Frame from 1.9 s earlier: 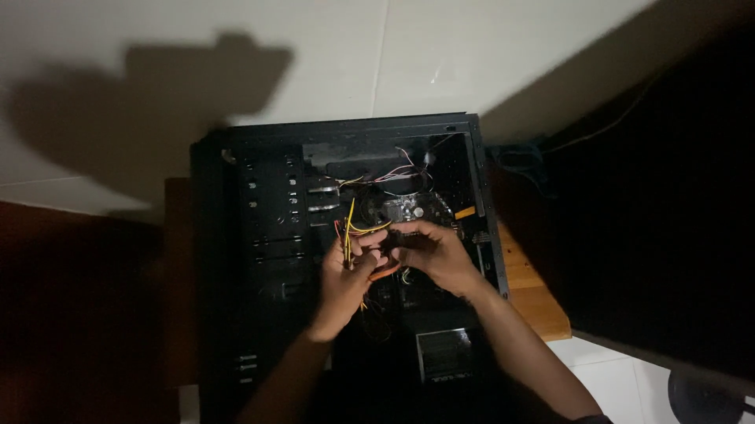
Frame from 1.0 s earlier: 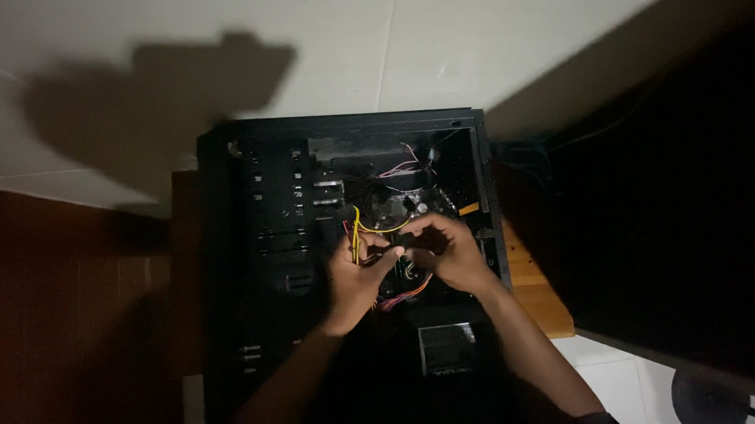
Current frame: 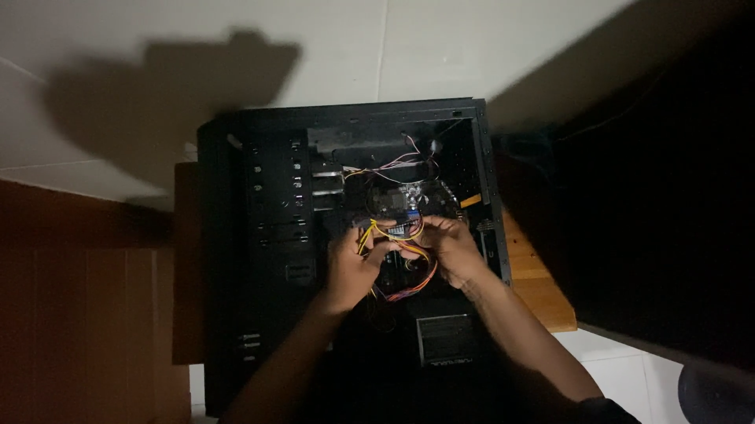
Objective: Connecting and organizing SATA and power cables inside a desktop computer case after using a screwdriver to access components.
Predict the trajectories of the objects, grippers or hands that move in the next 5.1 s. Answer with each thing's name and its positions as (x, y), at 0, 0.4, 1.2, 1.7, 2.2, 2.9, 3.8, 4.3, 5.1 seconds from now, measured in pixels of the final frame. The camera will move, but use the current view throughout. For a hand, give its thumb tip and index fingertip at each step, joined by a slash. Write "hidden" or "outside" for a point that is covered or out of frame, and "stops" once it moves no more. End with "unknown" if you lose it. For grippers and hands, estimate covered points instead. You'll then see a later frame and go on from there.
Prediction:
bundle of yellow, red and black power cables: (380, 233) (375, 228) (378, 231) (367, 221) (372, 231) (385, 247) (411, 286) (470, 338) (476, 340)
thick multicolored motherboard power cable: (427, 269) (424, 267) (424, 265) (423, 260) (416, 260) hidden hidden hidden (398, 342)
left hand: (399, 236)/(382, 237) (392, 235)/(365, 249) (391, 242)/(372, 248) (352, 218)/(366, 212) (366, 247)/(370, 259) (379, 267)/(377, 239) (399, 303)/(385, 276) (382, 266)/(373, 251) (383, 276)/(376, 268)
right hand: (402, 232)/(401, 223) (403, 227)/(403, 220) (399, 236)/(399, 218) (408, 227)/(411, 219) (429, 208)/(439, 203) (386, 257)/(375, 231) (419, 316)/(404, 264) (501, 344)/(470, 327) (479, 361)/(465, 323)

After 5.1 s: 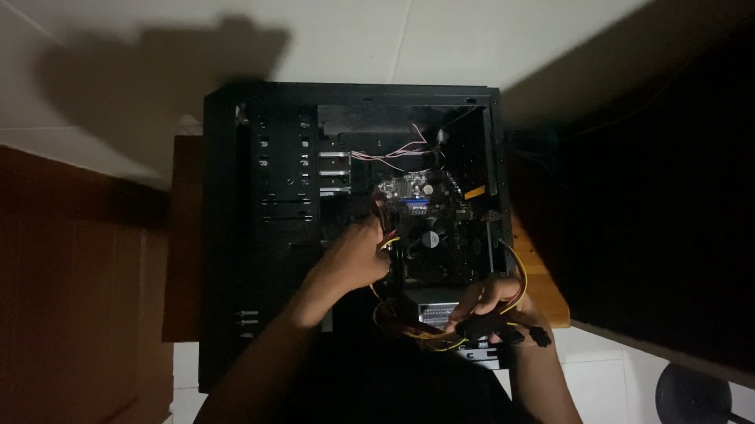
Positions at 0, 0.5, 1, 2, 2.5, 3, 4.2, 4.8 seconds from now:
bundle of yellow, red and black power cables: (484, 324) (477, 322) (464, 252) (417, 212) (379, 207) (374, 233) (369, 258) (331, 296)
thick multicolored motherboard power cable: (403, 323) (403, 325) (435, 270) (415, 250) (411, 247) (403, 294) hidden (342, 262)
left hand: (388, 260)/(381, 251) (378, 251)/(378, 248) (381, 214)/(374, 204) (408, 226)/(399, 201) (352, 219)/(342, 207) (370, 232)/(370, 224) (395, 269)/(371, 246) (352, 296)/(341, 270)
right hand: (486, 344)/(472, 306) (486, 340)/(472, 305) (475, 231)/(482, 222) (437, 227)/(444, 195) (435, 214)/(447, 193) (427, 275)/(423, 218) (405, 246)/(400, 202) (367, 216)/(373, 208)

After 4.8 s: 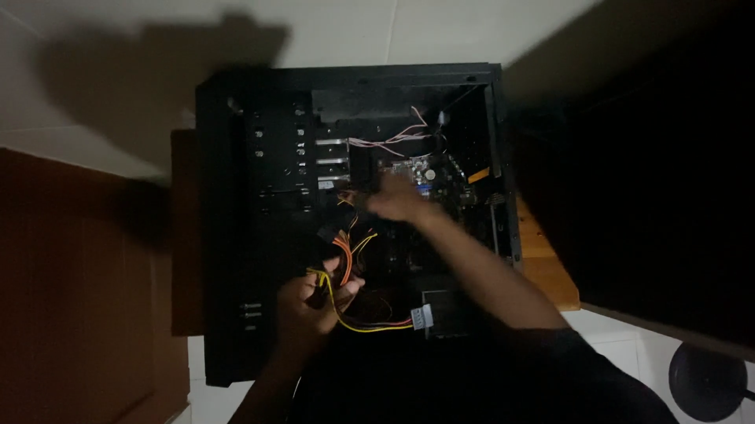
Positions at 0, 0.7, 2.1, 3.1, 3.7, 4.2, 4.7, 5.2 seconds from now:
bundle of yellow, red and black power cables: (334, 289) (350, 244) (380, 197) (361, 216) (313, 224) (298, 221) (304, 227) (328, 240)
thick multicolored motherboard power cable: (344, 253) (336, 209) (381, 218) (380, 209) (368, 203) (366, 198) stops
left hand: (355, 288)/(344, 261) (350, 229)/(340, 212) (395, 185)/(399, 174) (384, 190)/(394, 187) (318, 193)/(331, 189) (304, 192)/(320, 188) (306, 194)/(320, 188) (318, 192)/(330, 184)
right hand: (369, 206)/(375, 197) (445, 194)/(438, 188) (359, 329)/(340, 318) (401, 196)/(395, 185) (396, 195)/(383, 182) (388, 226)/(382, 184) (389, 222)/(389, 174) (391, 278)/(368, 236)

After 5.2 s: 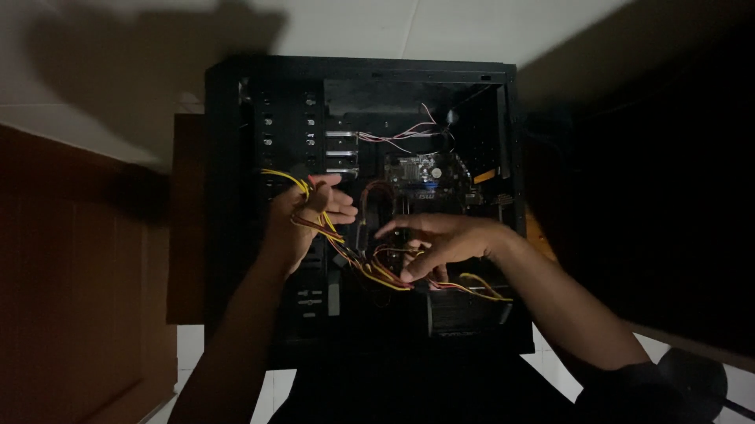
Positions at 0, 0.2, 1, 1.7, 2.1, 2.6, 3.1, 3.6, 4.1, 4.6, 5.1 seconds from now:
bundle of yellow, red and black power cables: (336, 236) (347, 241) (384, 232) (346, 221) (325, 220) (325, 215) (322, 217) (321, 215) (330, 208) (325, 201) (324, 201)
thick multicolored motherboard power cable: (372, 192) (372, 192) (372, 192) (372, 192) (372, 192) (375, 186) (389, 190) (383, 190) stops
left hand: (329, 186)/(339, 179) (341, 192)/(351, 178) (388, 222)/(384, 190) (347, 188)/(346, 199) (308, 168)/(303, 199) (317, 169)/(308, 197) (320, 170)/(310, 196) (325, 171)/(312, 195) (354, 171)/(370, 165) (347, 162)/(361, 162) (346, 162)/(360, 164)
right hand: (401, 277)/(376, 233) (396, 235)/(371, 225) (369, 195)/(366, 186) (428, 157)/(428, 156) (394, 220)/(394, 180) (386, 214)/(382, 186) (405, 204)/(401, 173) (396, 190)/(388, 182) (395, 193)/(389, 186) (400, 213)/(394, 174) (391, 218)/(392, 182)

